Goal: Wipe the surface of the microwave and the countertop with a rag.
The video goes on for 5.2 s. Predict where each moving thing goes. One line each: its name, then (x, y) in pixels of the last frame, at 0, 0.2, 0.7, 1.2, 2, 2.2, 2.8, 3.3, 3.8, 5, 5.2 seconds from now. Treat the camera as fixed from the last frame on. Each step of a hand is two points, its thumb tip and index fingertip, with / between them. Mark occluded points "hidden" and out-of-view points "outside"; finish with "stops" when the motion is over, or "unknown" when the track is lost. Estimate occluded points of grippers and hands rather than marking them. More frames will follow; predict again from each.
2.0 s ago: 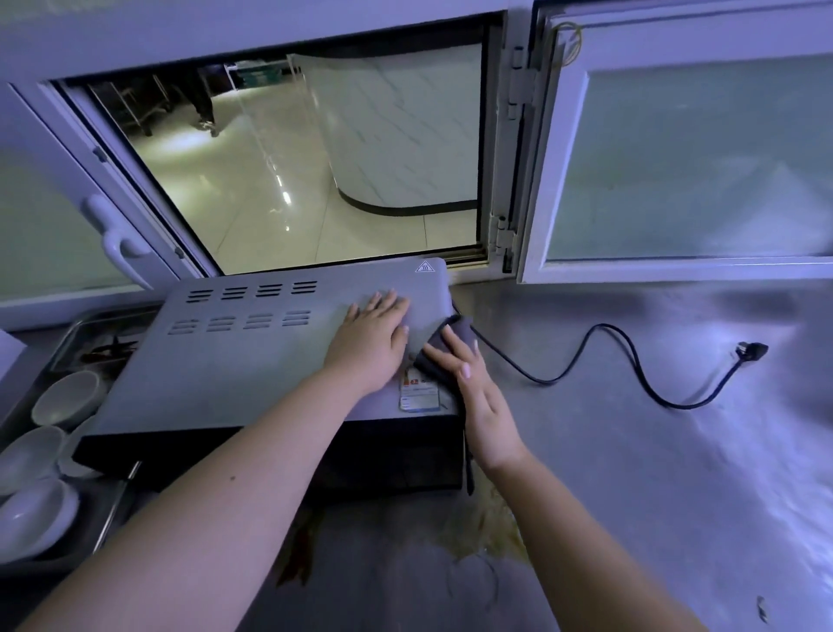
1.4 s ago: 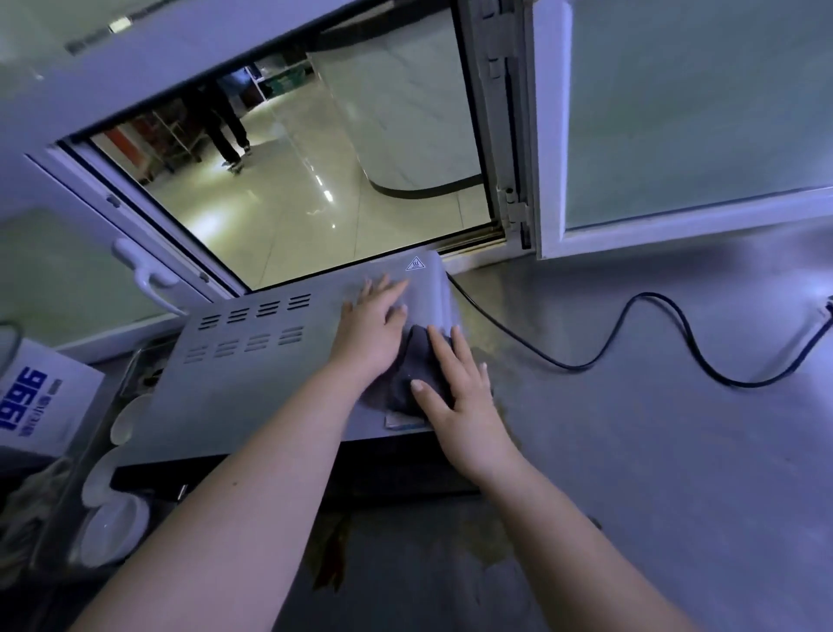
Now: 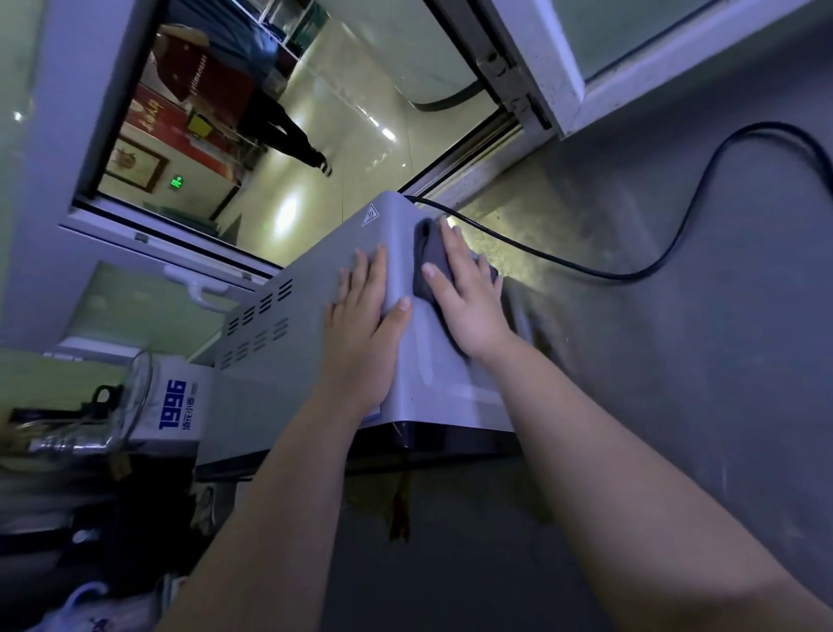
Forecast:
dark gray rag: (435, 267) (467, 273) (475, 379) (484, 381) (445, 392) (490, 388) (427, 259) (481, 353) (421, 236) (399, 401) (368, 382)
left hand: (402, 297)/(378, 243) (403, 299)/(379, 245) (402, 301)/(378, 244) (398, 300)/(377, 245) (388, 298)/(379, 247) (387, 299)/(378, 247) (382, 294)/(361, 245) (384, 294)/(374, 242) (376, 293)/(368, 245) (372, 297)/(379, 258) (326, 325)/(327, 282)
right hand: (427, 262)/(442, 216) (462, 259)/(475, 228) (471, 388)/(490, 335) (478, 390)/(497, 335) (436, 409)/(455, 340) (485, 394)/(499, 342) (418, 250)/(431, 203) (477, 351)/(487, 306) (410, 231)/(421, 191) (393, 419)/(386, 352) (342, 406)/(343, 331)

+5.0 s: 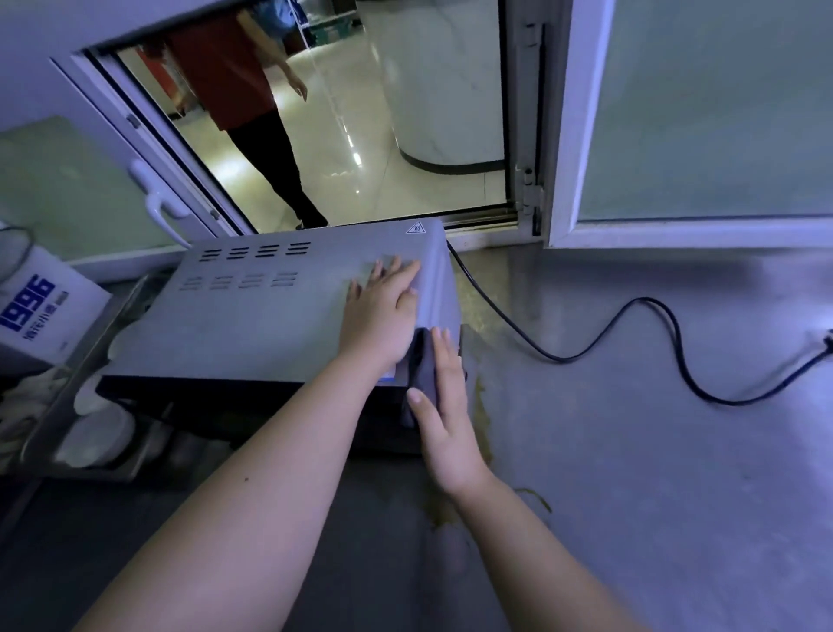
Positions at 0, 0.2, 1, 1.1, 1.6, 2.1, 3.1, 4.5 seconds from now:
dark gray rag: (423, 371) (401, 349) (242, 360) (229, 361) (228, 357) (129, 349) (136, 334) (138, 311)
left hand: (405, 288)/(418, 262) (365, 292)/(384, 260) (179, 351)/(188, 324) (166, 351)/(176, 325) (251, 343)/(246, 301) (151, 332)/(152, 292) (160, 335)/(171, 287) (132, 303)/(133, 280)
right hand: (411, 384)/(429, 331) (377, 359)/(393, 303) (177, 361)/(202, 315) (170, 355)/(194, 313) (274, 330)/(287, 299) (197, 306)/(207, 278) (265, 292)/(285, 266) (193, 271)/(203, 248)

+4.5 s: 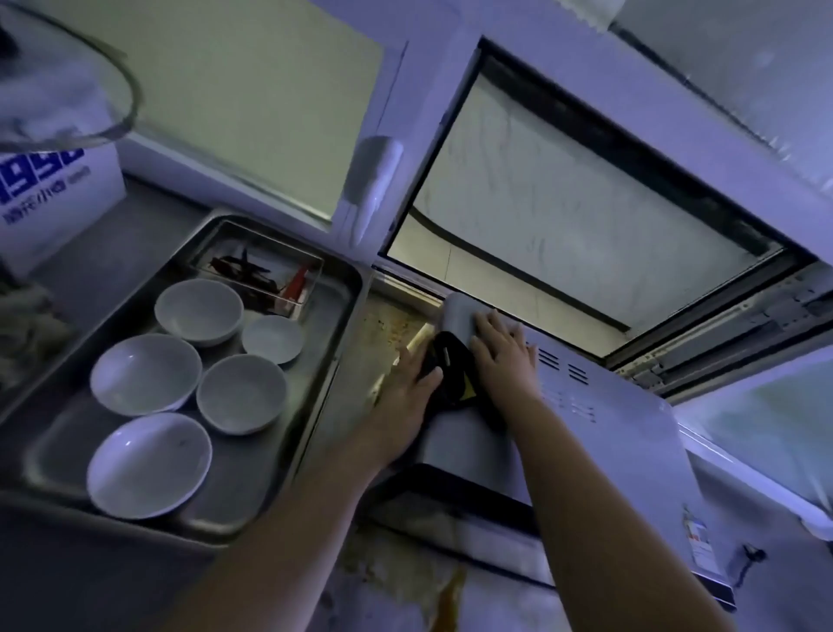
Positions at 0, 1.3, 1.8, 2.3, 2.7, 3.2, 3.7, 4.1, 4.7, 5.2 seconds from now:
dark gray rag: (442, 375) (398, 394) (423, 325) (392, 436) (418, 355) (400, 427) (414, 331) (411, 366) (415, 334) (388, 411)
left hand: (446, 365)/(439, 330) (410, 401)/(409, 360) (431, 318)/(431, 300) (400, 442)/(402, 395) (432, 352)/(428, 321) (406, 429)/(405, 386) (418, 325)/(427, 311) (415, 373)/(413, 341) (423, 325)/(428, 313) (386, 433)/(393, 376)
right hand: (475, 340)/(476, 312) (465, 336)/(470, 305) (464, 335)/(471, 305) (463, 336)/(469, 307) (462, 335)/(469, 306) (442, 334)/(447, 298) (428, 343)/(426, 320) (427, 351)/(423, 351) (430, 364)/(425, 362) (423, 366)/(422, 367)

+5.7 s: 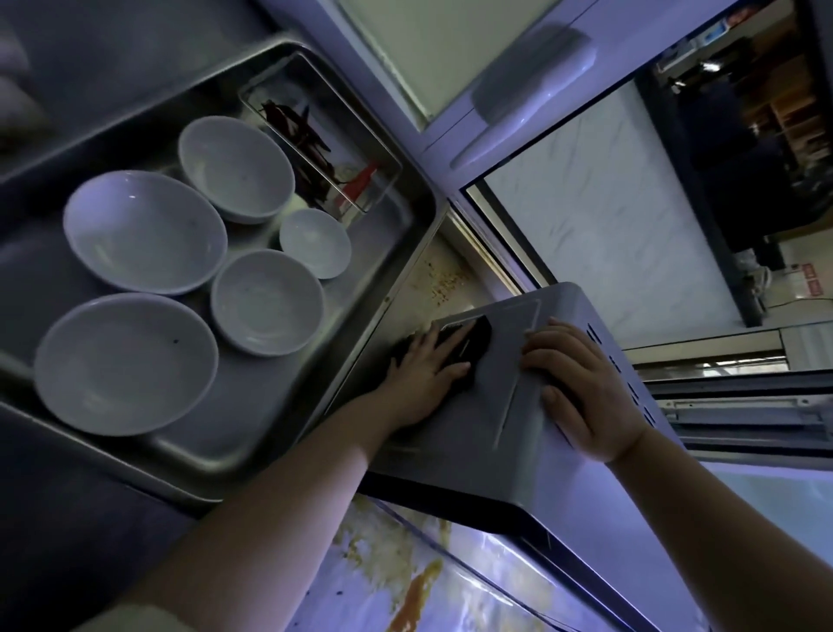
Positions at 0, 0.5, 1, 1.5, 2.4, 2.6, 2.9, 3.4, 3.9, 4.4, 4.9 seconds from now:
dark gray rag: (449, 352) (407, 448) (451, 358) (480, 447) (425, 465) (491, 463) (537, 463) (610, 553) (650, 588) (660, 620) outside
left hand: (468, 364)/(473, 323) (422, 473)/(429, 415) (462, 369)/(472, 325) (503, 460)/(512, 392) (444, 481)/(445, 421) (512, 482)/(513, 408) (555, 507)/(573, 422) (662, 616)/(675, 542) (673, 606)/(678, 539) (676, 612)/(680, 554) (673, 617)/(667, 552)
right hand: (536, 371)/(522, 357) (535, 369)/(520, 358) (535, 371)/(523, 356) (541, 371)/(529, 345) (547, 365)/(530, 350) (563, 363)/(555, 327) (607, 406)/(607, 371) (708, 619)/(701, 586) outside/(704, 621) (703, 630)/(704, 585) outside

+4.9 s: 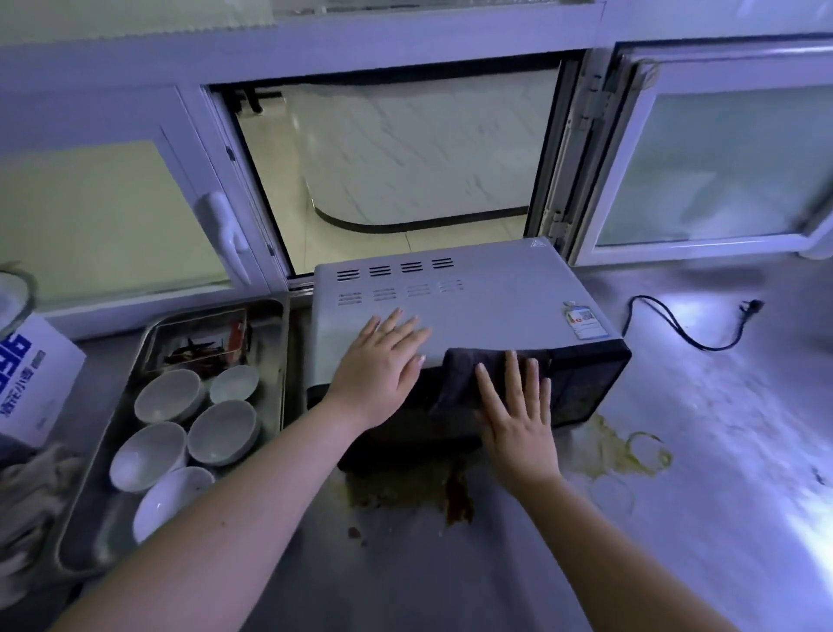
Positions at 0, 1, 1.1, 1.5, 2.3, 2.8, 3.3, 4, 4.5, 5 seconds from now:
dark gray rag: (484, 381) (569, 406) (589, 403) (440, 427) (447, 422) (466, 421) (522, 405) (575, 398) (508, 415) (427, 434)
left hand: (420, 352)/(424, 326) (515, 356)/(543, 339) (515, 358)/(542, 340) (513, 360)/(543, 343) (502, 353)/(535, 340) (500, 353)/(534, 341) (501, 352)/(533, 338) (503, 353)/(535, 338) (502, 354)/(535, 339) (512, 362)/(541, 340)
right hand: (479, 409)/(486, 361) (534, 384)/(582, 391) (557, 381)/(602, 385) (400, 438)/(432, 413) (409, 433)/(418, 403) (428, 402)/(479, 405) (506, 384)/(548, 383) (559, 375)/(601, 373) (484, 398)/(525, 390) (400, 418)/(442, 412)

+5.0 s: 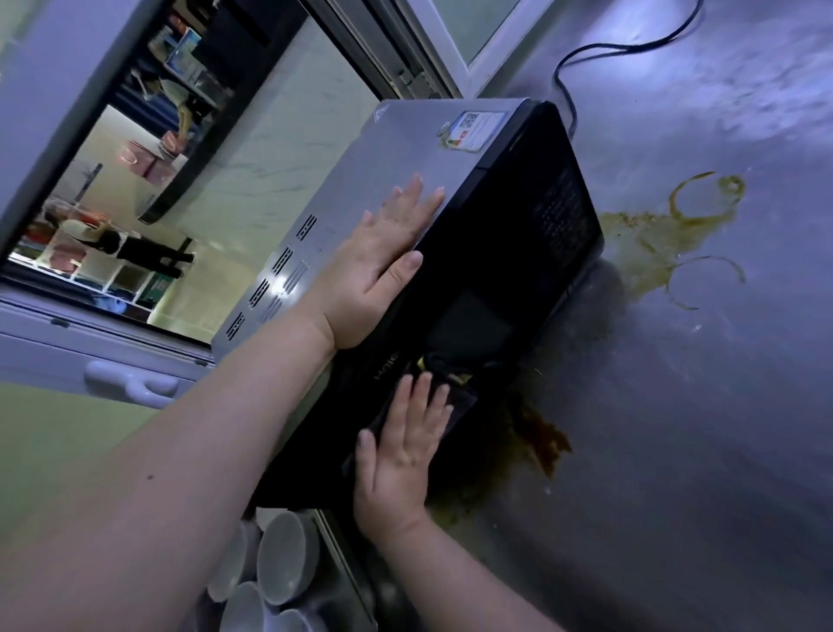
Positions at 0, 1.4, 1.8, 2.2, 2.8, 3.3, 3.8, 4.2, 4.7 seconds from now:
dark gray rag: (416, 410) (574, 224) (435, 422) (574, 284) (460, 418) (554, 291) (415, 420) (392, 368) (409, 433)
left hand: (417, 251)/(430, 194) (447, 274)/(466, 202) (451, 264)/(467, 196) (455, 249)/(448, 182) (440, 236)/(450, 184) (438, 235)/(448, 187) (294, 370)/(304, 321) (294, 369)/(297, 318) (285, 363)/(290, 327)
right hand: (372, 422)/(412, 373) (538, 221)/(577, 188) (378, 446)/(417, 397) (536, 269)/(571, 240) (405, 437)/(450, 386) (510, 284)/(553, 250) (377, 471)/(358, 432) (407, 388)/(358, 419) (453, 433)/(403, 478)

